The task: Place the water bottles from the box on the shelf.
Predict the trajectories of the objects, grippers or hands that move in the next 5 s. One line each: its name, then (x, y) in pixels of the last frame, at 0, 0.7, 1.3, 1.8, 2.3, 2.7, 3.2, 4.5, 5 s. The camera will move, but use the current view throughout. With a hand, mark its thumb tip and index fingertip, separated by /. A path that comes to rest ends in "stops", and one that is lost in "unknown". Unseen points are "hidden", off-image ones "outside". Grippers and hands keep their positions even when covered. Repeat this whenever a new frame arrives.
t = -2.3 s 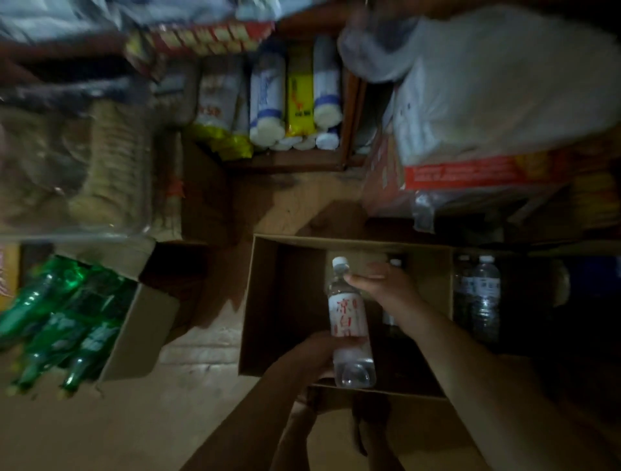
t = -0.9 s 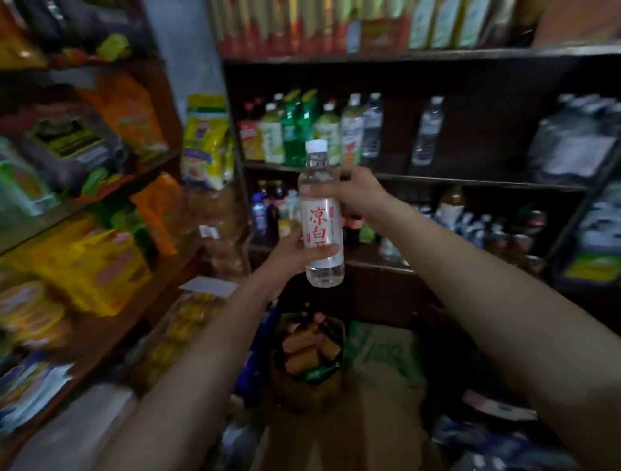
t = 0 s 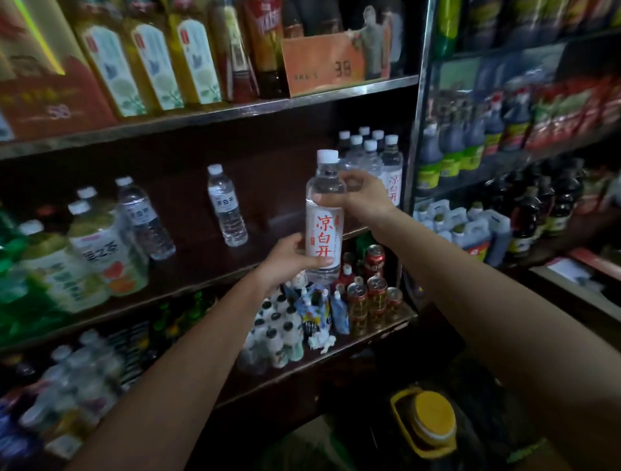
water bottle with red-lettered label: (325, 218) (329, 189) (326, 175) stops
left hand: (330, 264)/(322, 244) (339, 216)/(327, 209) (337, 196)/(321, 192) (316, 203)/(310, 213) (205, 246)/(207, 268) outside unknown
right hand: (313, 201)/(328, 184) (325, 176)/(328, 167) (335, 152)/(332, 147) (320, 150)/(327, 154) (225, 213)/(234, 221) outside/(21, 394) unknown

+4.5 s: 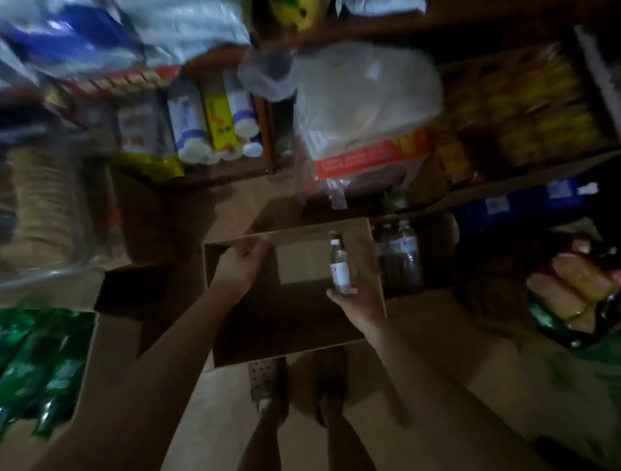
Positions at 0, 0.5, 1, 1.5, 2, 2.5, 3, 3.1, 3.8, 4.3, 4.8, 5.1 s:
water bottle with red-lettered label: (340, 267) (338, 267) (323, 272) (309, 299) (422, 284) hidden hidden hidden hidden hidden hidden hidden
right hand: (324, 292)/(337, 285) (326, 291)/(336, 287) (305, 281)/(313, 283) (310, 294)/(302, 307) (498, 332)/(426, 313) unknown

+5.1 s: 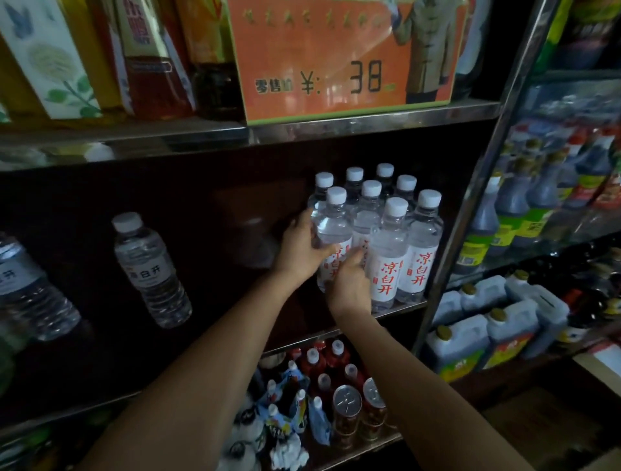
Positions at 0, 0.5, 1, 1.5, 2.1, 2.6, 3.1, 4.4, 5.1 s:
water bottle with red-lettered label: (333, 241) (321, 259) stops
left hand: (337, 247)/(316, 208) (142, 321)/(142, 298) unknown
right hand: (335, 275)/(359, 250) (202, 320)/(216, 313) unknown

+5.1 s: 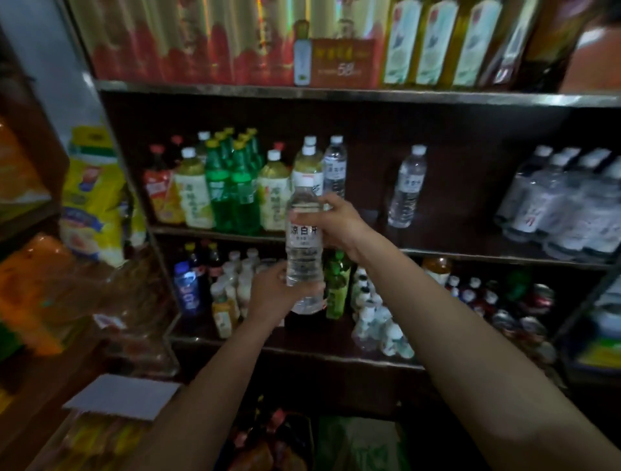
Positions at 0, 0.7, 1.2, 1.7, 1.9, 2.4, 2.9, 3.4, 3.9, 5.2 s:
ribbed water bottle with black-lettered label: (305, 245) (344, 195) (338, 183) (336, 185) (337, 186) (345, 160) stops
ribbed water bottle with black-lettered label: (408, 187) (408, 187) (408, 187) (408, 187) (408, 187) (388, 197) (332, 197) (333, 196) (338, 186) (338, 186)
left hand: (323, 283)/(311, 267) (350, 222)/(343, 214) (340, 209)/(327, 213) (341, 211)/(331, 216) (349, 219)/(343, 221) (389, 230)/(364, 219) (336, 223)/(325, 219) (336, 224)/(324, 218) (305, 225)/(299, 230) outside
right hand: (282, 217)/(303, 205) (339, 189)/(346, 176) (333, 178)/(337, 164) (358, 171)/(367, 161) (403, 158)/(429, 138) (386, 190)/(391, 170) (325, 189)/(334, 168) (325, 191)/(343, 171) (308, 183)/(317, 181) outside

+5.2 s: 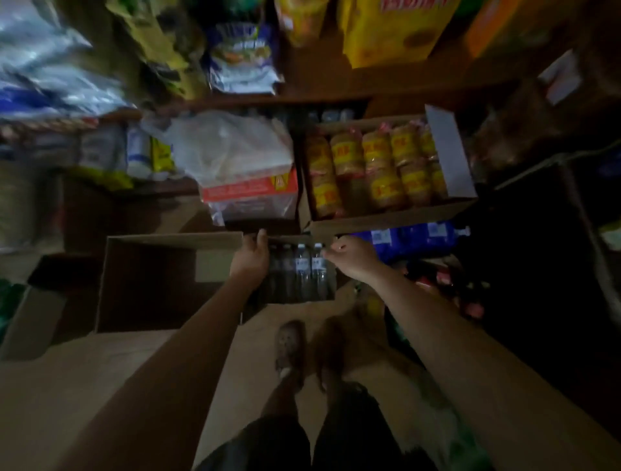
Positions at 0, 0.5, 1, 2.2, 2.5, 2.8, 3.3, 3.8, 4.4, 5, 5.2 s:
ribbed water bottle with black-lettered label: (303, 272) (303, 272) (303, 270) (460, 107) outside hidden hidden hidden hidden hidden hidden
left hand: (262, 232)/(259, 242) (279, 257)/(288, 260) (271, 267)/(280, 268) (419, 204)/(424, 169) outside unknown
right hand: (323, 249)/(335, 268) (302, 260)/(307, 254) (295, 255)/(304, 250) (473, 42)/(467, 29) unknown

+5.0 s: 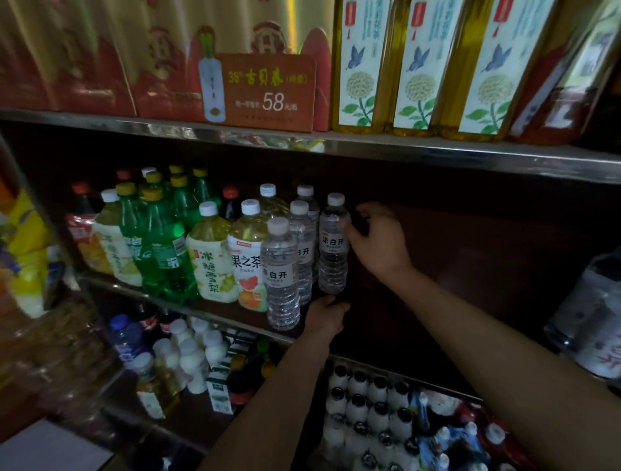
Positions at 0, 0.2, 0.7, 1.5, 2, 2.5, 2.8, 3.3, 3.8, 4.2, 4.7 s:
left hand: (348, 304)/(335, 297) (333, 308)/(327, 304) (20, 389)/outside unknown
right hand: (344, 223)/(357, 209) (328, 231)/(336, 218) (40, 306)/(74, 271) outside outside outside outside outside outside outside outside

